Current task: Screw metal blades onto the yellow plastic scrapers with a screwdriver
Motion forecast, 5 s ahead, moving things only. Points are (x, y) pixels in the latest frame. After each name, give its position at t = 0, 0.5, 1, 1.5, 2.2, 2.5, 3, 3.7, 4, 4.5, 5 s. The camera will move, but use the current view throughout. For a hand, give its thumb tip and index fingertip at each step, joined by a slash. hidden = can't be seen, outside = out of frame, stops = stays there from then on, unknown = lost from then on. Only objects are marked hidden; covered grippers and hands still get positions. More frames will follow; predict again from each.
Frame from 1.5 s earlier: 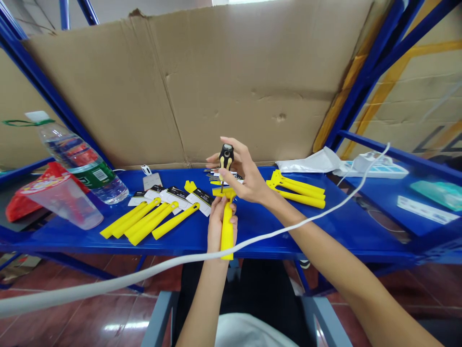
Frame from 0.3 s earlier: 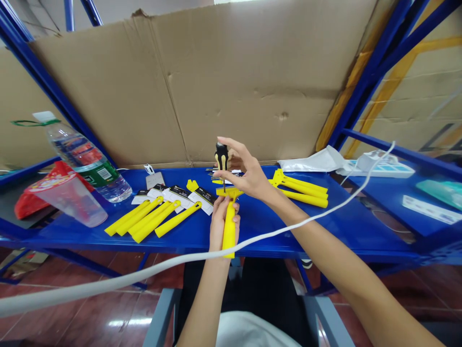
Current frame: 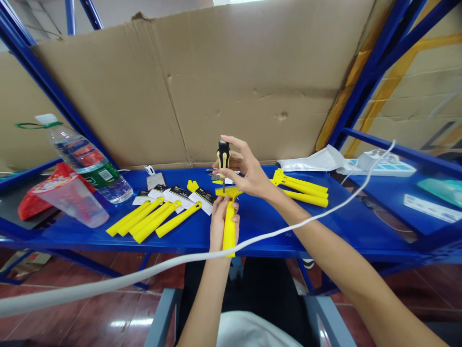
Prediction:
black and yellow screwdriver: (224, 158) (227, 157) (253, 151) (242, 174) (243, 166) (244, 165) (245, 165) (238, 173) (236, 174) (239, 170) (246, 162)
yellow plastic scraper: (230, 222) (230, 222) (231, 220) (214, 179) (204, 157) (199, 160) (201, 162) (192, 153) (195, 147) (208, 153) (221, 165)
black and white card sleeve: hidden hidden hidden (232, 170) (226, 166) (222, 168) (222, 170) (217, 175) (216, 175) (217, 176) (218, 165)
left hand: (229, 197)/(223, 195) (230, 196)/(224, 195) (224, 199)/(219, 197) (212, 159)/(208, 156) (196, 142)/(195, 138) (190, 146)/(191, 142) (191, 151)/(192, 144) (178, 141)/(177, 136) (183, 136)/(178, 126) (203, 140)/(201, 134) (217, 147)/(214, 136)
right hand: (221, 172)/(220, 138) (218, 171)/(225, 134) (243, 153)/(248, 152) (239, 183)/(242, 172) (237, 169)/(238, 166) (235, 169)/(237, 166) (235, 168)/(238, 166) (238, 176)/(232, 172) (237, 178)/(227, 169) (235, 172)/(233, 168) (236, 160)/(237, 157)

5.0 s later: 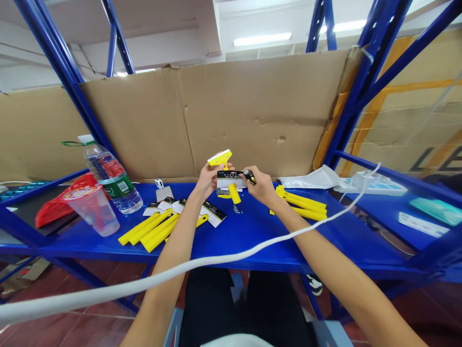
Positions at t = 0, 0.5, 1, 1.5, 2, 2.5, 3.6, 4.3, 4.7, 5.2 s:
black and yellow screwdriver: (250, 177) (258, 172) (255, 173) (252, 182) (256, 204) (249, 174) (244, 183) (240, 182) (238, 183) (231, 197)
yellow plastic scraper: (228, 179) (237, 192) (238, 186) (229, 185) (253, 188) (249, 186) (239, 178) (237, 173) (242, 188) (206, 223)
black and white card sleeve: (230, 178) (236, 172) (232, 169) (224, 164) (229, 173) (232, 159) (230, 165) (232, 160) (231, 160) (219, 205)
left hand: (225, 163)/(222, 154) (234, 177)/(235, 170) (230, 169)/(231, 165) (224, 163)/(223, 153) (226, 168)/(227, 167) (210, 152)/(226, 153) (232, 167)/(227, 164) (222, 156)/(228, 160) (226, 158)/(226, 159) (221, 197)/(217, 192)
right hand: (242, 176)/(242, 173) (246, 166)/(251, 165) (241, 167)/(246, 173) (239, 173)/(236, 178) (239, 171)/(235, 185) (236, 170)/(237, 171) (231, 181)/(237, 176) (234, 181)/(230, 164) (231, 181)/(229, 165) (219, 208)/(226, 201)

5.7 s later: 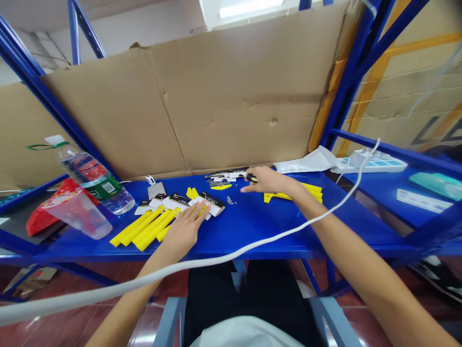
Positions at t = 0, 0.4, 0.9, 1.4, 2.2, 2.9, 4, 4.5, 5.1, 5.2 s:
black and yellow screwdriver: (252, 177) (281, 188) (254, 160) (255, 169) (257, 180) (247, 178) hidden hidden hidden hidden
yellow plastic scraper: (166, 231) (169, 235) (183, 217) stops
yellow plastic scraper: (283, 196) (287, 199) (241, 161) (255, 155) (245, 171) (231, 162) (259, 140) (254, 162) (261, 173) (258, 175)
metal scraper blade: hidden hidden hidden hidden (216, 182) (224, 182) (246, 168) stops
left hand: (195, 222)/(209, 208) (210, 216)/(216, 203) (239, 171)/(237, 164) (245, 142)/(251, 143) (212, 180)/(210, 180) (218, 184)/(218, 182) (247, 164)/(248, 169) (229, 160)/(233, 166) (222, 189)/(222, 193) (223, 189)/(223, 192)
right hand: (242, 193)/(247, 186) (274, 195)/(278, 195) (237, 161)/(244, 161) (240, 168)/(243, 167) (238, 169)/(245, 176) (237, 178)/(239, 181) (241, 168)/(243, 181) (247, 166)/(248, 179) (245, 171)/(247, 183) (244, 172)/(247, 183)

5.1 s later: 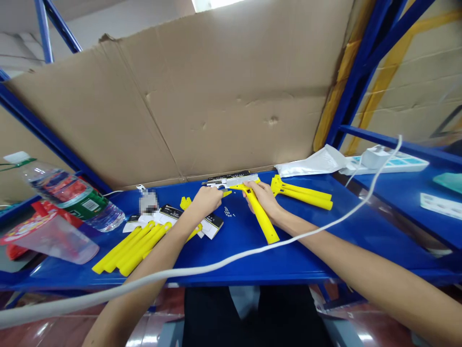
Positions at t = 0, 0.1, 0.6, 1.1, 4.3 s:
yellow plastic scraper: (259, 212) (258, 212) (254, 212) (252, 218) (245, 210)
yellow clamp plate: (226, 194) (227, 193) (211, 169) (225, 184) (243, 179)
left hand: (218, 199)/(219, 202) (219, 198)/(220, 201) (215, 175)/(210, 175) (223, 177)/(223, 176) (153, 192)/(150, 191)
right hand: (242, 182)/(245, 194) (242, 182)/(245, 195) (238, 183)/(241, 196) (233, 188)/(238, 201) (238, 181)/(239, 197)

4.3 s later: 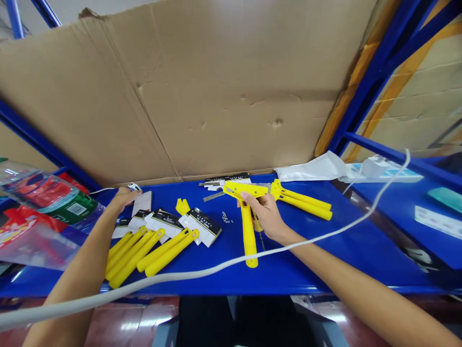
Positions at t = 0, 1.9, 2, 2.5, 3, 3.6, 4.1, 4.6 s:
black and yellow screwdriver: (257, 224) hidden (260, 219) (263, 210) (263, 214) (260, 221) stops
yellow plastic scraper: (247, 224) (249, 212) (251, 215) (258, 217) (255, 217) (253, 221) (251, 226) (251, 225)
yellow clamp plate: (245, 189) (254, 191) (255, 184) (254, 180) (251, 182) (248, 185) (244, 189) (245, 188)
metal scraper blade: (251, 184) (261, 188) (261, 180) (257, 177) (255, 178) (253, 180) (249, 183) (250, 183)
right hand: (240, 193)/(240, 208) (246, 194)/(243, 198) (248, 186)/(245, 201) (249, 179)/(247, 195) (246, 183)/(246, 197) (243, 186)/(244, 200) (238, 190)/(239, 206) (238, 188)/(239, 205)

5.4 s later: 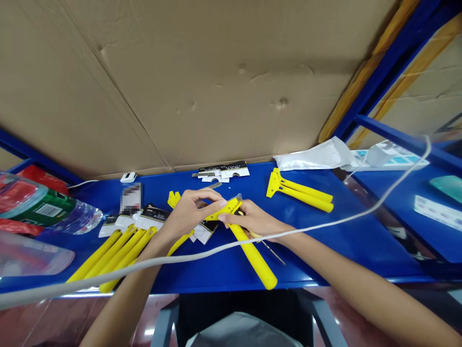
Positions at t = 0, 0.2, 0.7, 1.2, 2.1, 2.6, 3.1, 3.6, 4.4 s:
black and yellow screwdriver: (257, 237) (256, 236) (250, 235) (251, 234) (250, 235) (251, 231) (250, 228) (251, 229) (266, 210)
yellow plastic scraper: (247, 244) (245, 242) (240, 244) (240, 241) (240, 242) (240, 236) (239, 234) (241, 233) (253, 203)
yellow clamp plate: (225, 209) (227, 206) (226, 210) (224, 206) (226, 209) (228, 203) (229, 201) (230, 200) (263, 172)
metal scraper blade: (232, 200) (231, 197) (229, 201) (227, 195) (229, 201) (229, 196) (230, 194) (230, 193) (264, 164)
clear plastic blade guard: (230, 200) (230, 197) (229, 199) (227, 194) (229, 199) (230, 194) (230, 192) (230, 191) (265, 162)
left hand: (229, 204)/(227, 205) (230, 202)/(226, 205) (230, 202)/(226, 205) (222, 200)/(223, 199) (226, 203)/(226, 202) (218, 195)/(220, 195) (217, 194)/(219, 195) (218, 195)/(221, 192) (170, 174)/(158, 173)
right hand: (219, 216)/(227, 227) (218, 214)/(226, 225) (217, 216)/(225, 226) (217, 220)/(224, 226) (218, 215)/(225, 226) (221, 208)/(227, 219) (223, 206)/(228, 216) (222, 207)/(229, 216) (253, 174)/(251, 188)

